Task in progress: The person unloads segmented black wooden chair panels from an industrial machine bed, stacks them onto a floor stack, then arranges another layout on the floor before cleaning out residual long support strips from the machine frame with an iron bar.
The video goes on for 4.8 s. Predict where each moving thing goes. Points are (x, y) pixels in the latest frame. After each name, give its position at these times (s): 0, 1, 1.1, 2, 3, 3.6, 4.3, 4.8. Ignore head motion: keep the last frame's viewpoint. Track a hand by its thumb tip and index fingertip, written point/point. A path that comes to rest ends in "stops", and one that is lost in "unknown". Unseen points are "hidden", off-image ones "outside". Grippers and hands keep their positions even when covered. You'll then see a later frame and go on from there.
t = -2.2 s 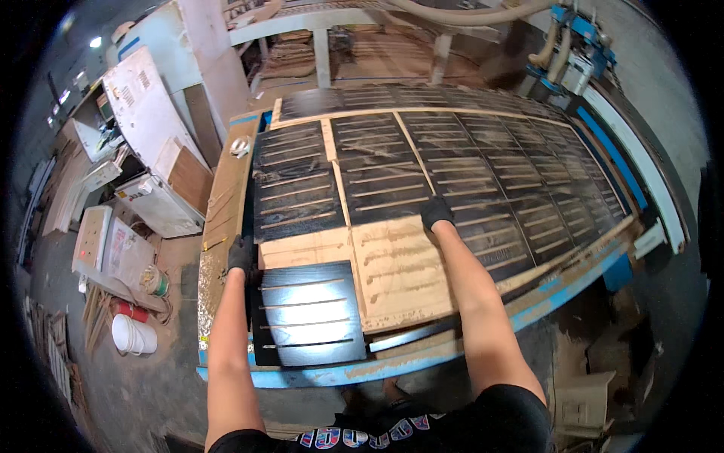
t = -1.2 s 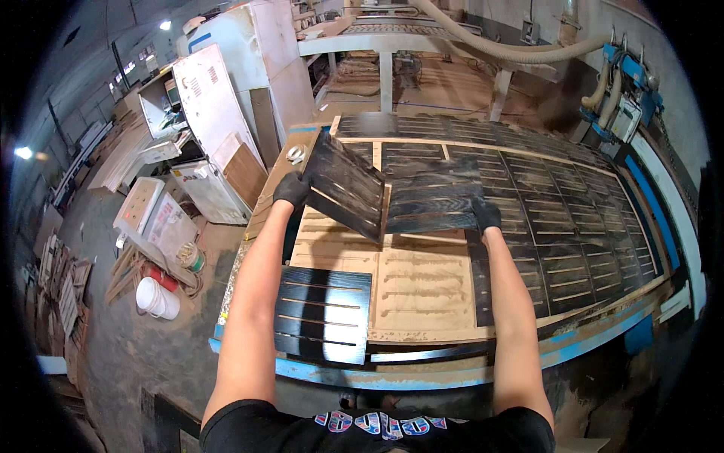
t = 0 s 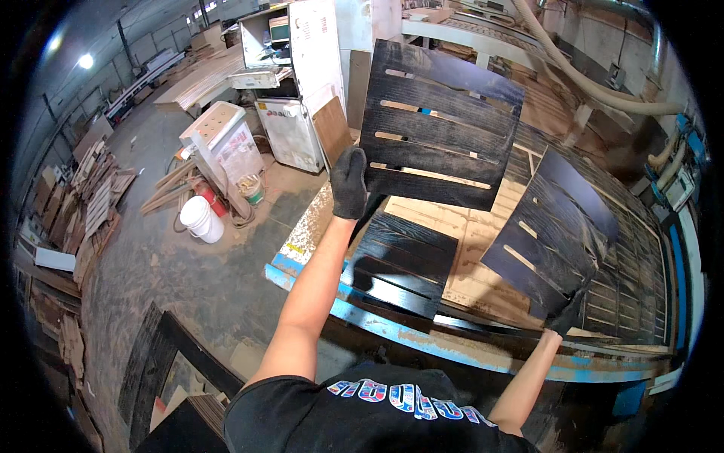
black slotted chair panel: (439, 125) (411, 224) (419, 236) hidden hidden hidden hidden hidden
black slotted chair panel: (551, 232) (440, 228) (425, 238) (404, 261) (384, 254) stops
black slotted chair panel: (562, 291) (562, 291) (562, 291) (562, 291) (562, 291) (565, 273) (557, 246) (465, 222)
black slotted chair panel: (603, 308) (603, 308) (603, 308) (603, 308) (603, 308) (605, 295) (618, 273) (521, 245)
left hand: (361, 152)/(367, 157) (360, 241)/(367, 244) (358, 250)/(366, 252) (358, 263)/(349, 252) (502, 307)/(494, 303) (555, 265)/(548, 269) (527, 265)/(520, 260) (433, 255)/(433, 251)
right hand: (584, 288)/(579, 278) (495, 262)/(487, 264) (483, 268)/(474, 275) (444, 294)/(450, 293) (598, 328)/(607, 321) (617, 299)/(615, 295) (637, 297)/(628, 297) (563, 277)/(554, 272)

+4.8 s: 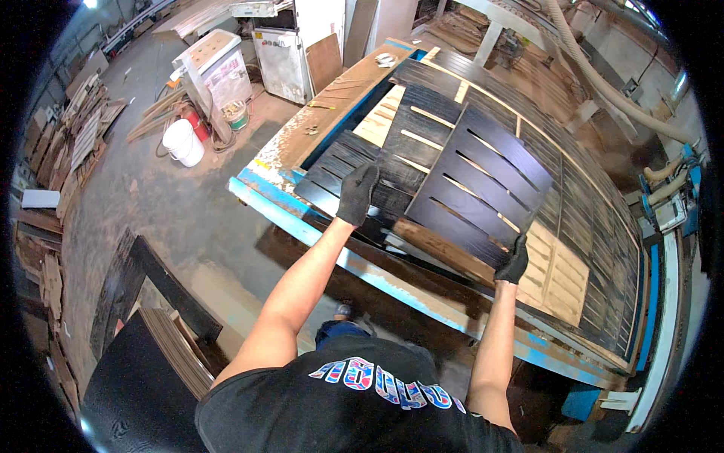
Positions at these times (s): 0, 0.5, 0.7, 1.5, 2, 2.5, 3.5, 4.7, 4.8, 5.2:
black slotted chair panel: (421, 147) (379, 176) hidden hidden hidden hidden hidden hidden hidden hidden
black slotted chair panel: (481, 187) (376, 171) (366, 180) stops
black slotted chair panel: (596, 309) (596, 309) (596, 309) (596, 309) (596, 309) (596, 309) (599, 305) (605, 312) (613, 310) (614, 327)
left hand: (378, 170)/(381, 168) (326, 174)/(330, 171) (315, 174)/(314, 178) (402, 228)/(388, 221) (502, 249)/(495, 242) (564, 305)/(560, 296) (572, 284)/(567, 284) (571, 298)/(568, 295) (579, 298)/(577, 294) (568, 318)/(568, 310)
right hand: (526, 236)/(517, 230) (437, 208)/(439, 204) (410, 209)/(412, 206) (486, 324)/(488, 318) (545, 338)/(544, 332) (594, 342)/(595, 342) (610, 323)/(607, 325) (623, 332)/(620, 334) (629, 339)/(626, 343) (627, 336)/(625, 330)

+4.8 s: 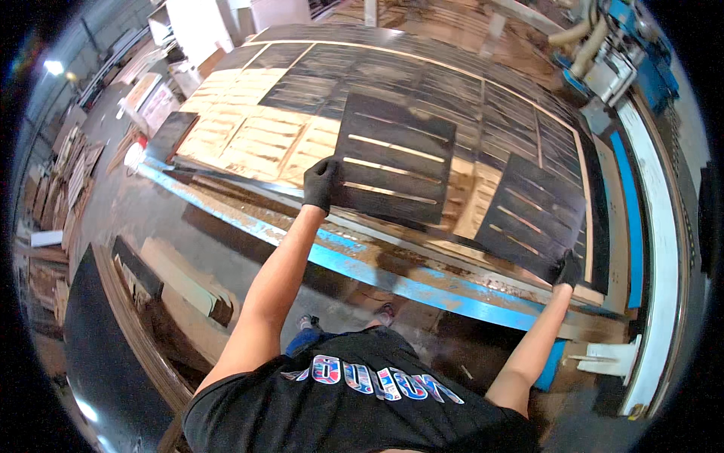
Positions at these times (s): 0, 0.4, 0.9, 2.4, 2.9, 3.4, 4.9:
black slotted chair panel: (394, 159) (281, 150) (159, 175) hidden hidden hidden hidden
black slotted chair panel: (534, 217) (473, 182) (269, 140) (177, 136) (176, 130) stops
black slotted chair panel: (296, 93) (296, 93) (296, 93) (296, 93) (296, 93) (296, 93) (272, 67)
black slotted chair panel: (345, 99) (345, 99) (345, 99) (345, 99) (345, 99) (345, 99) (380, 84)
left hand: (336, 161)/(341, 160) (247, 168)/(253, 161) (165, 196)/(169, 190) (175, 141)/(176, 140) (173, 125)/(174, 123) (253, 108)/(256, 107) (233, 78)/(238, 78)
right hand: (573, 246)/(567, 254) (528, 225)/(526, 218) (331, 139)/(333, 134) (211, 148)/(220, 145) (269, 155)/(273, 153) (404, 128)/(420, 129) (450, 120)/(446, 121)

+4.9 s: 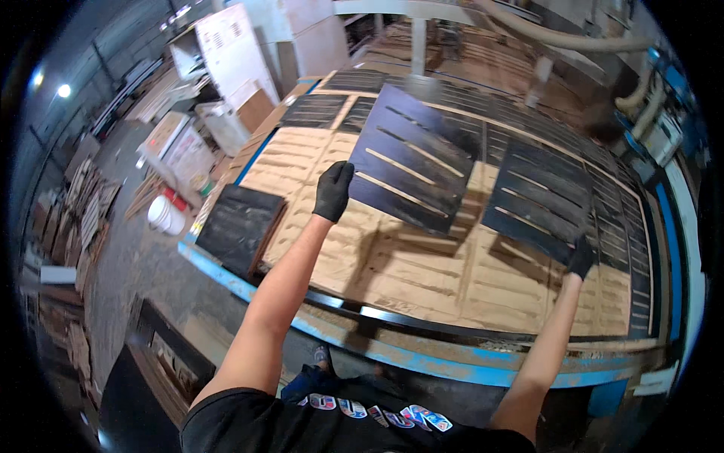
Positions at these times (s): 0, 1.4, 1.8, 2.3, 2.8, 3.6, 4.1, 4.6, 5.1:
black slotted chair panel: (413, 159) (209, 193) (248, 210) hidden hidden hidden hidden hidden hidden
black slotted chair panel: (541, 202) (258, 187) (227, 214) (237, 228) (246, 226) stops
left hand: (352, 167)/(355, 166) (181, 229)/(186, 221) (196, 239)/(201, 234) (207, 241)/(210, 236) (218, 246)/(213, 234) (493, 345)/(499, 330) (556, 304)/(554, 291) (532, 236)/(518, 231) (522, 238)/(510, 234)
right hand: (583, 234)/(576, 231) (319, 225)/(318, 216) (297, 234)/(298, 235) (284, 254)/(291, 248) (313, 282)/(334, 271) (486, 411)/(494, 406) (575, 385)/(576, 380) (614, 268)/(617, 263) (614, 255)/(615, 252)

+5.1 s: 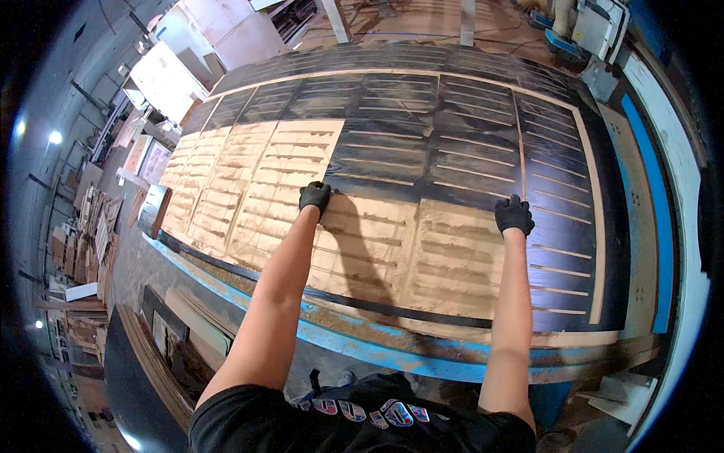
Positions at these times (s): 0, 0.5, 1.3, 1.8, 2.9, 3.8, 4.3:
black slotted chair panel: (379, 159) (384, 157) (343, 128) (197, 223) (157, 272) hidden hidden
black slotted chair panel: (475, 168) (482, 167) (502, 155) (403, 201) (161, 269) (157, 205) (156, 208)
left hand: (328, 186)/(323, 184) (325, 164)/(328, 173) (305, 116)/(306, 120) (193, 243)/(198, 240) (157, 307)/(158, 303) (148, 229)/(149, 221) (150, 223)/(146, 208)
right hand: (502, 203)/(514, 198) (534, 181)/(535, 178) (534, 167)/(540, 168) (502, 269)/(502, 252) (200, 255)/(205, 253) (182, 212)/(189, 208) (177, 227)/(187, 220)

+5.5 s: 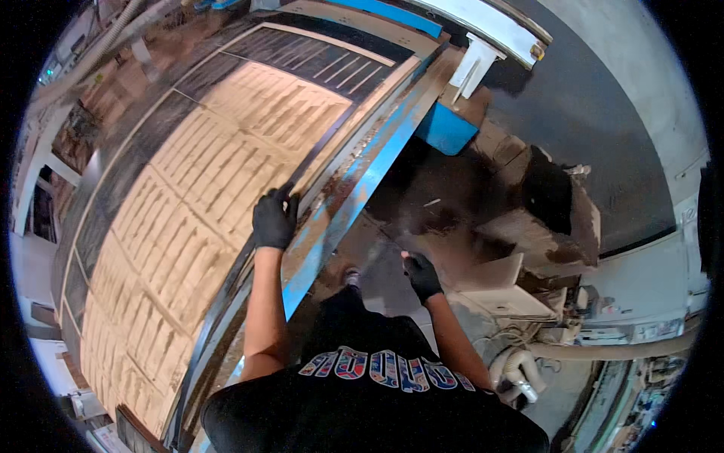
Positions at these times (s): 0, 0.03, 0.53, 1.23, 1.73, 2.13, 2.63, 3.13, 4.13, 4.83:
black slotted chair panel: (351, 75) (351, 75) (351, 75) (351, 75) (351, 75) (351, 75) (351, 75) (354, 74) (348, 70) (329, 51)
left hand: (298, 196)/(293, 186) (302, 181)/(297, 173) (317, 125)/(308, 127) (342, 121)/(333, 124) (344, 117)/(344, 119) (343, 110)/(346, 112) (336, 119)/(341, 125) (335, 116)/(339, 117) (330, 108)/(332, 111) (302, 65)/(300, 70)
right hand: (407, 261)/(405, 257) (413, 250)/(412, 247) (410, 123)/(408, 121) (381, 80)/(385, 77) (383, 76)/(384, 75) (385, 78)/(382, 76) (381, 71)/(383, 77) (381, 74)/(382, 77) (376, 73)/(377, 76) (368, 69)/(366, 71)

